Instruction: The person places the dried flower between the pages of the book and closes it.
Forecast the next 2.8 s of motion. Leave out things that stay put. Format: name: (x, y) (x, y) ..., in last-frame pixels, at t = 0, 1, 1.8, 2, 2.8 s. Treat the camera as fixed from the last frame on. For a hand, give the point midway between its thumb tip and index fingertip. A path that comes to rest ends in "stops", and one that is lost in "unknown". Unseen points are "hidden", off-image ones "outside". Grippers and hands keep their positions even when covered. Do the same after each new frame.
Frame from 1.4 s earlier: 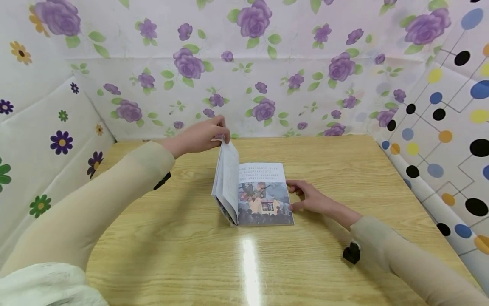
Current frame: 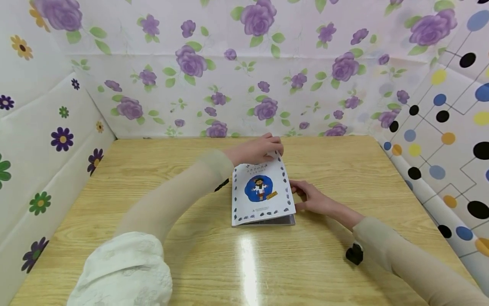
left hand: (275, 157) (279, 170) (280, 170) (279, 170) (260, 170)

